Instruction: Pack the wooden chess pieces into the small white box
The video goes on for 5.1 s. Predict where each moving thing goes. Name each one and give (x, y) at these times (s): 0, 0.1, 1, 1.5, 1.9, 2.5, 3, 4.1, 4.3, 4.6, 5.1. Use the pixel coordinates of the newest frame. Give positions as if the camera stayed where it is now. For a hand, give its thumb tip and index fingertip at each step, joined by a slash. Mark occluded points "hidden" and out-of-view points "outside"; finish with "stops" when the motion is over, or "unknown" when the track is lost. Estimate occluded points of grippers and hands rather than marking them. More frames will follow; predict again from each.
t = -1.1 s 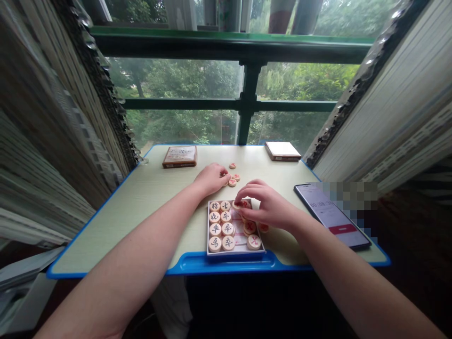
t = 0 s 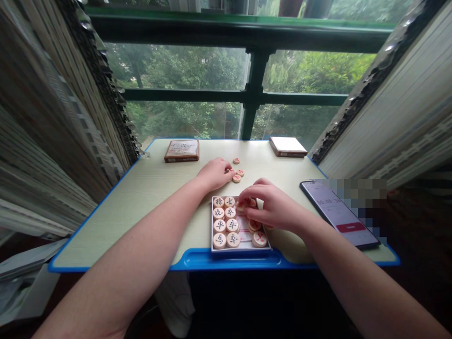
round wooden chess piece, red character: (234, 172) (234, 172) (234, 172) (234, 172) (234, 172) (234, 172) (234, 172) (234, 172) (234, 172) (233, 171) (247, 176)
left hand: (236, 171)/(232, 171) (236, 172)/(232, 171) (235, 172)/(232, 171) (235, 172)/(232, 171) (236, 172)/(232, 172) (235, 173)/(231, 171) (234, 171)/(230, 169) (236, 172)/(232, 172) (236, 172)/(232, 172) (236, 168)/(236, 168) (249, 179)/(252, 172)
right hand: (246, 209)/(239, 204) (245, 209)/(237, 205) (245, 201)/(244, 204) (253, 197)/(245, 200) (252, 199)/(248, 199) (253, 199)/(244, 201) (254, 211)/(246, 215) (238, 210)/(237, 209) (239, 211)/(237, 210) (248, 189)/(247, 194) (249, 181)/(246, 174)

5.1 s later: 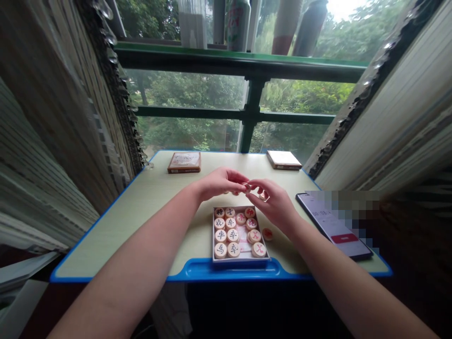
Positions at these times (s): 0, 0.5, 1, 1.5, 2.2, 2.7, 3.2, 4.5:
round wooden chess piece, red character: (246, 187) (245, 201) (240, 217) stops
left hand: (248, 191)/(251, 185) (231, 179)/(240, 175) (230, 181)/(235, 178) (227, 182)/(230, 180) (228, 184)/(230, 182) (228, 186)/(230, 184) (229, 185)/(230, 184) (230, 191)/(233, 186)
right hand: (248, 193)/(245, 186) (244, 204)/(243, 198) (240, 221)/(240, 214) (240, 221)/(239, 215) (241, 222)/(238, 212) (241, 221)/(239, 213) (239, 220)/(240, 213) (239, 190)/(238, 190)

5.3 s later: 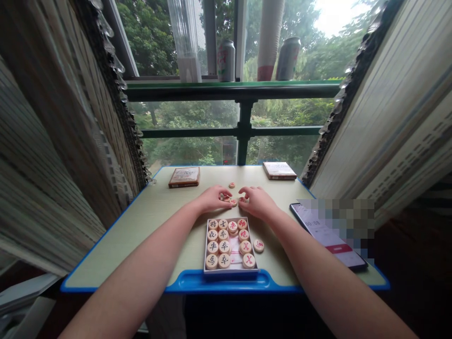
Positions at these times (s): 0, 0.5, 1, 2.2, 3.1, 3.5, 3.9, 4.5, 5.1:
round wooden chess piece, red character: (223, 198) (222, 197) (224, 198) (226, 199) (227, 211) (228, 211) (230, 199) (233, 202) (234, 229)
left hand: (234, 206)/(232, 197) (231, 205)/(231, 196) (228, 205)/(229, 197) (228, 205)/(229, 198) (229, 206)/(231, 201) (224, 217)/(234, 209) (230, 206)/(235, 196) (228, 206)/(235, 193) (227, 206)/(237, 193)
right hand: (241, 200)/(239, 195) (234, 202)/(236, 200) (236, 203)/(238, 199) (258, 212)/(251, 201) (239, 204)/(236, 204) (240, 200)/(236, 203) (234, 203)/(230, 201) (230, 208)/(228, 202) (236, 245)/(235, 235)

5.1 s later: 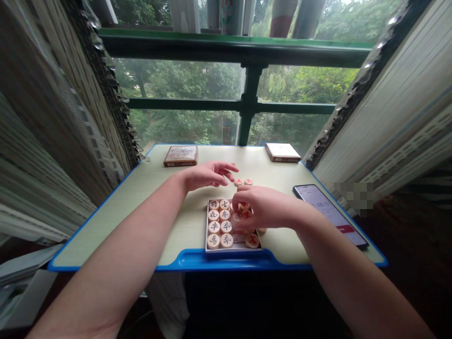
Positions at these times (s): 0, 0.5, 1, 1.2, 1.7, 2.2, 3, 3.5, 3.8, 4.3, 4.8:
round wooden chess piece, red character: (236, 209) (234, 220) (234, 221) (233, 222) (234, 221) (234, 220) (235, 219) (235, 219) hidden hidden hidden
round wooden chess piece, red character: (248, 182) (248, 182) (248, 182) (248, 182) (248, 182) (248, 182) (248, 182) (246, 183) (233, 215) stops
left hand: (229, 185)/(240, 172) (231, 187)/(240, 175) (233, 186)/(240, 177) (232, 187)/(241, 179) (232, 188)/(240, 181) (233, 190)/(241, 184) (233, 177)/(236, 169) (239, 185)/(238, 182) stops
right hand: (239, 225)/(238, 215) (239, 229)/(237, 217) (238, 227)/(241, 224) (240, 228)/(242, 225) (238, 225)/(242, 223) (237, 221)/(239, 220) (246, 181)/(246, 177) (246, 185)/(243, 181) (239, 222)/(235, 216) (240, 221)/(238, 218) (239, 223)/(238, 218)

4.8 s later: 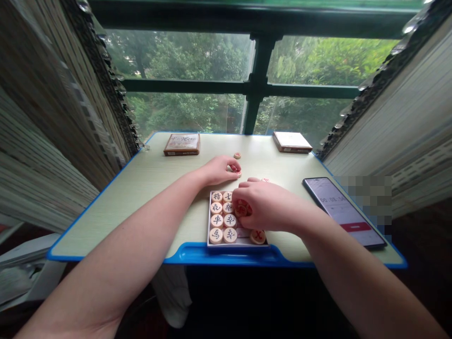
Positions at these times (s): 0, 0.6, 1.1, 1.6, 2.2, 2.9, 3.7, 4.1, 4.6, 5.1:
small white box: (237, 219) (237, 219) (237, 219) (237, 219) (237, 219) (229, 227) (228, 226) (226, 205) (226, 191) (225, 193)
round wooden chess piece, red character: (238, 210) (238, 209) (232, 189) stops
round wooden chess piece, red character: (237, 172) (237, 172) (235, 170) (232, 165) (231, 169) (232, 171) hidden hidden (224, 160) (219, 164)
round wooden chess piece, red character: (265, 180) (265, 180) (263, 177) (262, 176) (259, 180) (252, 185) (265, 221) (250, 204) (239, 192) (234, 191)
left hand: (242, 176)/(241, 173) (242, 176)/(240, 173) (240, 177)/(241, 174) (234, 171)/(236, 162) (234, 174)/(233, 170) (235, 175)/(233, 171) (231, 176)/(226, 177) (225, 163)/(220, 168) (228, 158)/(224, 163) (224, 171)/(221, 168)
right hand: (245, 217)/(244, 212) (244, 213)/(241, 207) (243, 195)/(239, 191) (263, 179)/(261, 173) (262, 190)/(255, 181) (249, 190)/(254, 189) (251, 260)/(256, 248) (244, 227)/(249, 211) (239, 209)/(239, 195) (236, 191)/(238, 199)

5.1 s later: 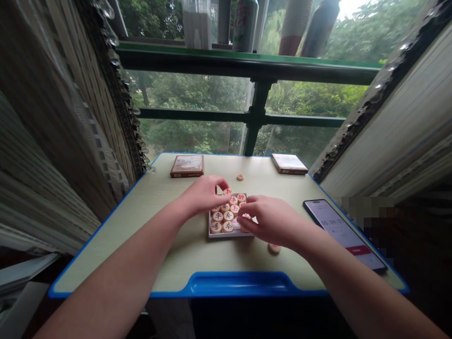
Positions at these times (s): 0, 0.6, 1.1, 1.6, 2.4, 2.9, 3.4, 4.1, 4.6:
round wooden chess piece, red character: (227, 191) (230, 192) (238, 218) stops
left hand: (231, 197)/(227, 193) (232, 196)/(229, 192) (238, 221)/(239, 219) (241, 220)/(239, 221) (228, 216)/(230, 225) (229, 217)/(229, 225) (230, 214)/(233, 222) (234, 215)/(238, 219) (235, 220)/(235, 228)
right hand: (244, 218)/(246, 225) (238, 218)/(244, 226) (258, 198)/(252, 204) (257, 202)/(251, 208) (233, 220)/(240, 222) (235, 219)/(236, 214) (238, 220)/(243, 225) (242, 214)/(242, 221) (249, 213)/(246, 214)

